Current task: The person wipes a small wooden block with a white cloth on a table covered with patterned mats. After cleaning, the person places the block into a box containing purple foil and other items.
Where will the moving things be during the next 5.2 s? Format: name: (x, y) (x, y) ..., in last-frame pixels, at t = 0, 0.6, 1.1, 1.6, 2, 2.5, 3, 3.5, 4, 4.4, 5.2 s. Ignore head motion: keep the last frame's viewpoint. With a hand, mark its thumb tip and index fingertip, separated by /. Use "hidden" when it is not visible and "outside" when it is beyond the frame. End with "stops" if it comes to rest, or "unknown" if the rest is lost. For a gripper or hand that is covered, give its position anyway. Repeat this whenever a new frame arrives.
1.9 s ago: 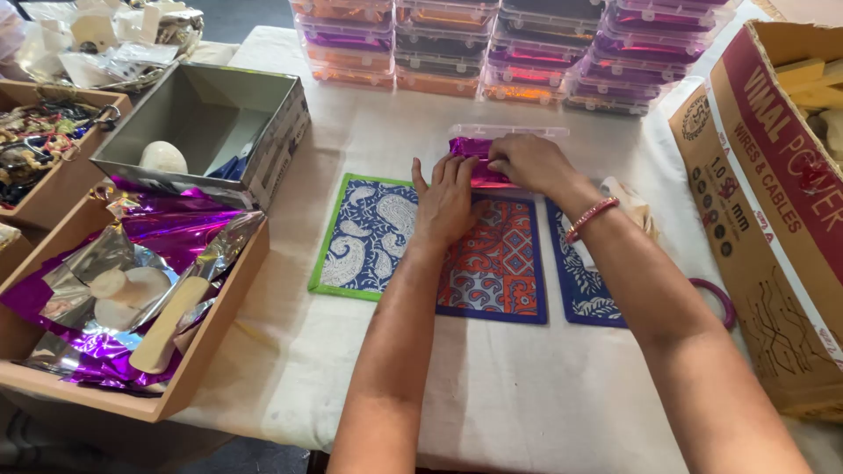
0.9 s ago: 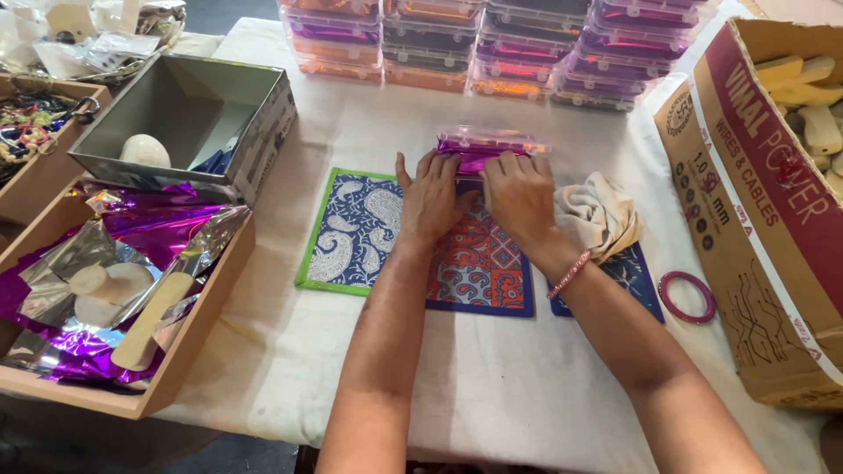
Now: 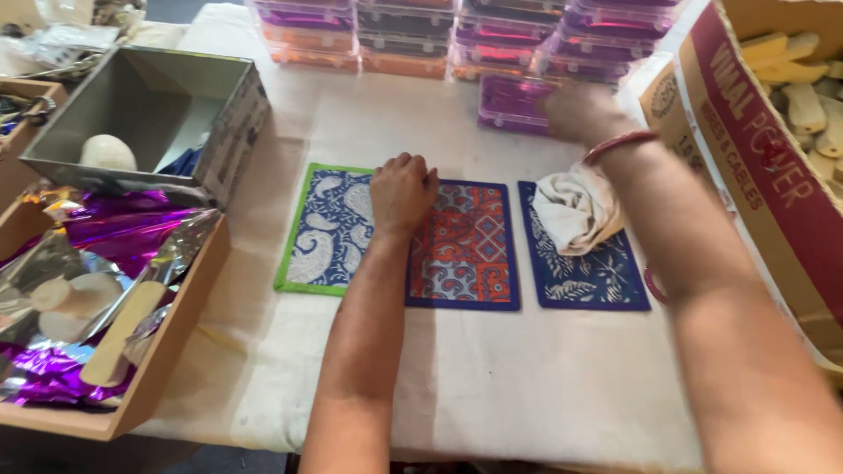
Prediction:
white cloth: (577, 208) (577, 208) (577, 208) (577, 208) (577, 208) (577, 208) (577, 208) (577, 208) (577, 208) (577, 208) (535, 186)
small wooden block: hidden hidden hidden (840, 126) (768, 173) (498, 225) (479, 194) (462, 190) (473, 189) (465, 191) (444, 202)
small wooden block: hidden hidden hidden hidden hidden hidden hidden hidden outside (715, 189) (501, 298)
small wooden block: hidden hidden hidden hidden hidden (554, 233) (828, 62) hidden hidden hidden hidden
left hand: (434, 172)/(421, 176) (436, 179)/(421, 185) (428, 175)/(413, 185) (440, 180)/(425, 188) (538, 204)/(531, 203) (505, 236)/(530, 216) (506, 210)/(505, 172) (476, 202)/(454, 150) (491, 200)/(467, 151) (481, 172)/(470, 163) (429, 179)/(422, 150)
right hand: (559, 119)/(540, 109) (786, 212)/(769, 200) (793, 252)/(783, 231) (811, 165)/outside (748, 169)/(765, 77) (541, 177)/(549, 141) (780, 128)/(823, 69) (726, 228)/(731, 223) (816, 150)/outside (651, 166)/(651, 114) (535, 205)/(520, 188)

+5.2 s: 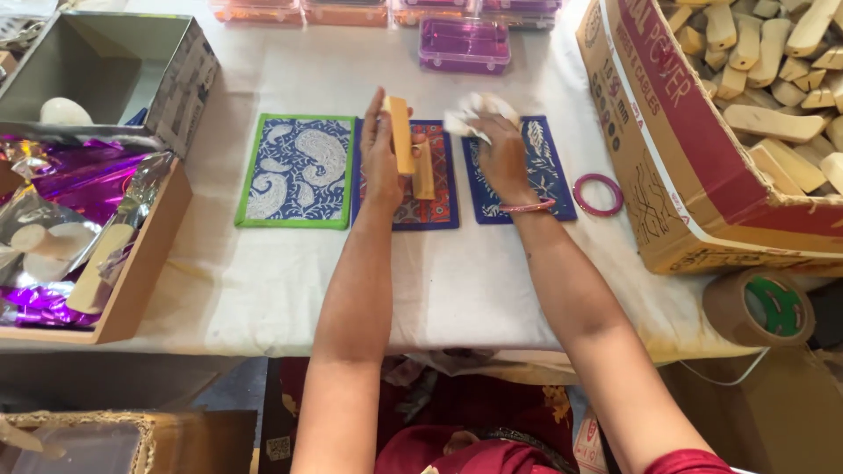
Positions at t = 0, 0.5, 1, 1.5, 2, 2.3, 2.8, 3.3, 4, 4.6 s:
white cloth: (479, 116) (440, 105) (460, 100) (437, 111) (472, 115) (469, 117) (465, 123) (477, 120) (464, 122) (434, 113)
small wooden block: (399, 134) (422, 155) (444, 174) (440, 153) (436, 131) (449, 164) (447, 160) (455, 161) (439, 141) (409, 156)
left hand: (382, 112)/(376, 89) (398, 109)/(437, 112) (449, 130)/(451, 118) (421, 119)/(430, 111) (451, 138)/(433, 110) (453, 140)/(460, 134) (459, 141)/(458, 124) (464, 145)/(468, 133) (435, 119)/(447, 105) (396, 110)/(429, 114)
right hand: (484, 136)/(469, 120) (426, 155)/(424, 115) (462, 140)/(464, 99) (438, 152)/(432, 118) (489, 113)/(487, 94) (491, 114)/(482, 110) (477, 114)/(475, 118) (494, 113)/(490, 103) (467, 133)/(476, 98) (414, 159)/(410, 124)

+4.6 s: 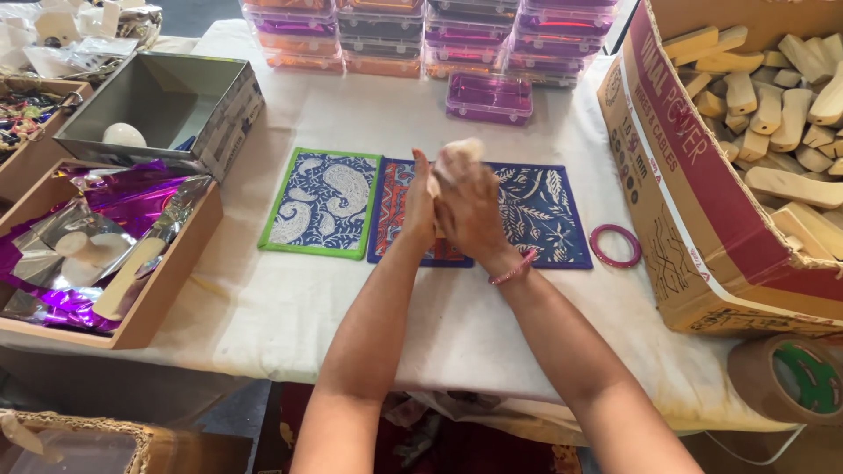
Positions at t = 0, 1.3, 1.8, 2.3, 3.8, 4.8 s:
white cloth: (460, 158) (486, 171) (481, 164) (449, 165) (489, 178) (481, 156)
small wooden block: (433, 195) (456, 182) (454, 196) hidden (466, 202) (481, 199)
left hand: (424, 152)/(455, 157) (458, 168)/(459, 150) (464, 173)/(471, 162) (446, 160)/(457, 152) (481, 188)/(485, 185) (479, 179)/(482, 172)
right hand: (438, 198)/(437, 166) (486, 175)/(494, 151) (481, 182)/(485, 157) (446, 197)/(446, 165) (506, 169)/(494, 164) (497, 172)/(488, 165)

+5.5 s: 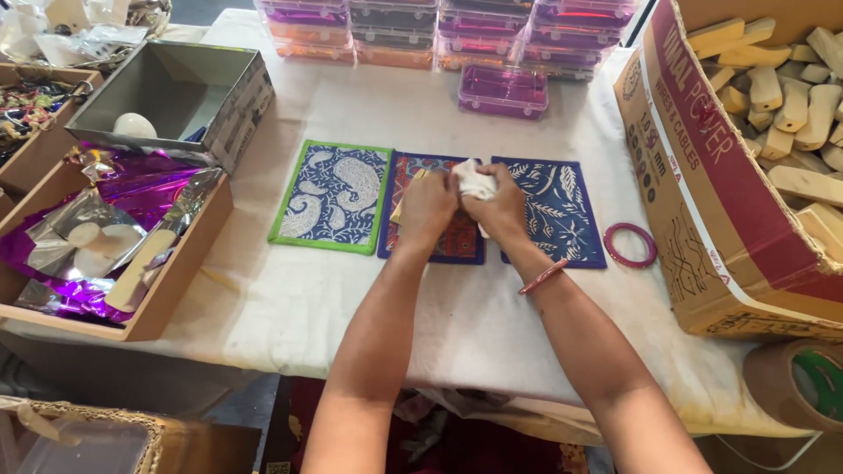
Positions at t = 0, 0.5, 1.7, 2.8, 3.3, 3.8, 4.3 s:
white cloth: (476, 184) (510, 146) (413, 188) (455, 166) (437, 179) (436, 184) (460, 173)
small wooden block: hidden (478, 188) (423, 142) (449, 199) (449, 146) (449, 148) hidden
left hand: (456, 174)/(447, 181) (472, 161)/(481, 181) (436, 207)/(427, 175) (449, 156)/(459, 143) (428, 147)/(450, 151) (431, 147)/(450, 152) (463, 177)/(465, 163)
right hand: (465, 196)/(480, 171) (498, 173)/(505, 135) (444, 213)/(428, 192) (469, 190)/(453, 164) (450, 205)/(434, 191) (450, 206)/(436, 197) (467, 195)/(458, 177)

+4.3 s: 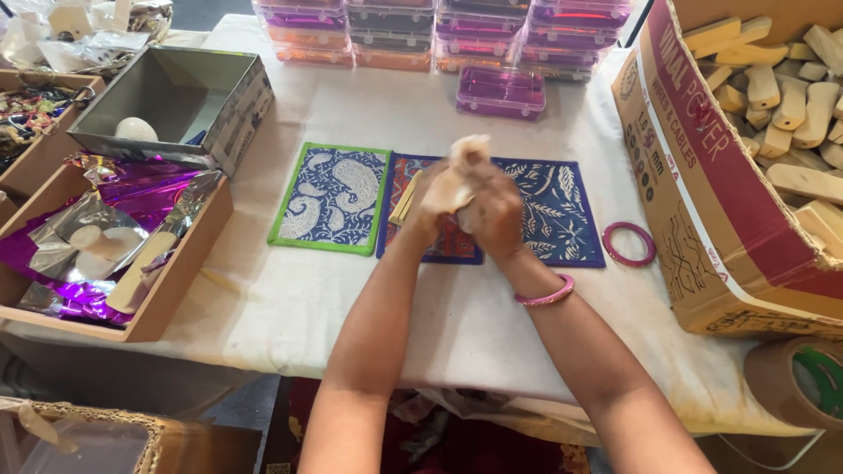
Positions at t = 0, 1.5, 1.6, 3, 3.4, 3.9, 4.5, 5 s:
white cloth: (457, 174) (473, 166) (439, 181) (460, 168) (474, 164) (458, 176) (461, 173) (473, 168)
small wooden block: hidden (455, 190) (444, 148) (447, 194) (455, 187) (453, 189) (457, 195) (461, 201)
left hand: (461, 177)/(463, 163) (449, 162)/(464, 154) (430, 155)/(448, 148) (448, 153)/(464, 157) (452, 160)/(467, 157) (447, 157)/(458, 153) (450, 161)/(461, 157) (463, 167)/(476, 168)
right hand: (465, 195)/(456, 178) (486, 178)/(476, 153) (465, 195)/(450, 173) (480, 186)/(466, 157) (479, 181)/(469, 159) (474, 188)/(465, 158) (483, 186)/(469, 161) (490, 182)/(480, 151)

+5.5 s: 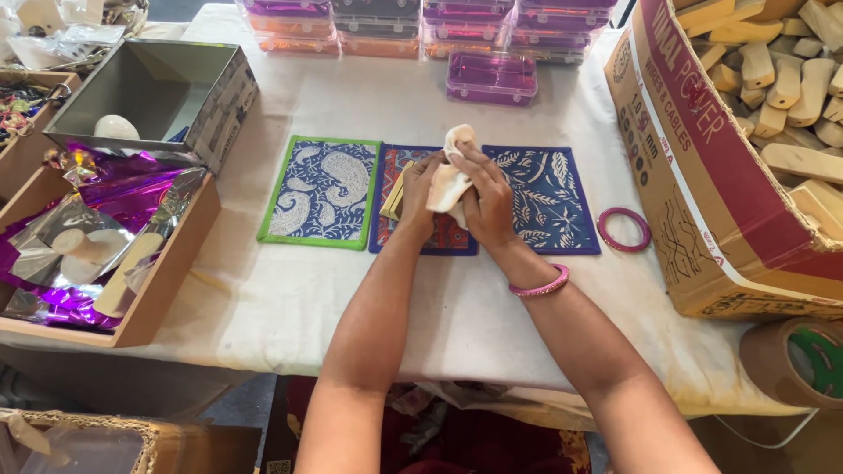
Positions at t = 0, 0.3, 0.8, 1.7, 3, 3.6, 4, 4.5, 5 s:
white cloth: (452, 174) (437, 180) (450, 172) (435, 164) (454, 155) (479, 174) (476, 179) (440, 158) (451, 170)
small wooden block: (395, 192) (395, 192) (395, 192) (395, 192) hidden (409, 159) (414, 156) (420, 153) (425, 156)
small wooden block: (447, 162) (442, 142) (441, 142) (439, 143) (446, 190) (436, 191) (438, 190) (440, 190) (440, 173)
left hand: (440, 156)/(453, 154) (426, 151)/(444, 151) (440, 153)/(452, 145) (388, 139)/(432, 129) (451, 153)/(462, 130) (414, 145)/(396, 127) (465, 200)/(458, 178) (434, 159)/(420, 138) (438, 156)/(427, 128)
right hand: (469, 182)/(451, 159) (450, 193)/(436, 178) (458, 184)/(446, 162) (439, 205)/(422, 196) (460, 180)/(460, 141) (505, 160)/(495, 156) (498, 163)/(487, 156) (443, 183)/(450, 142) (468, 182)/(458, 154)

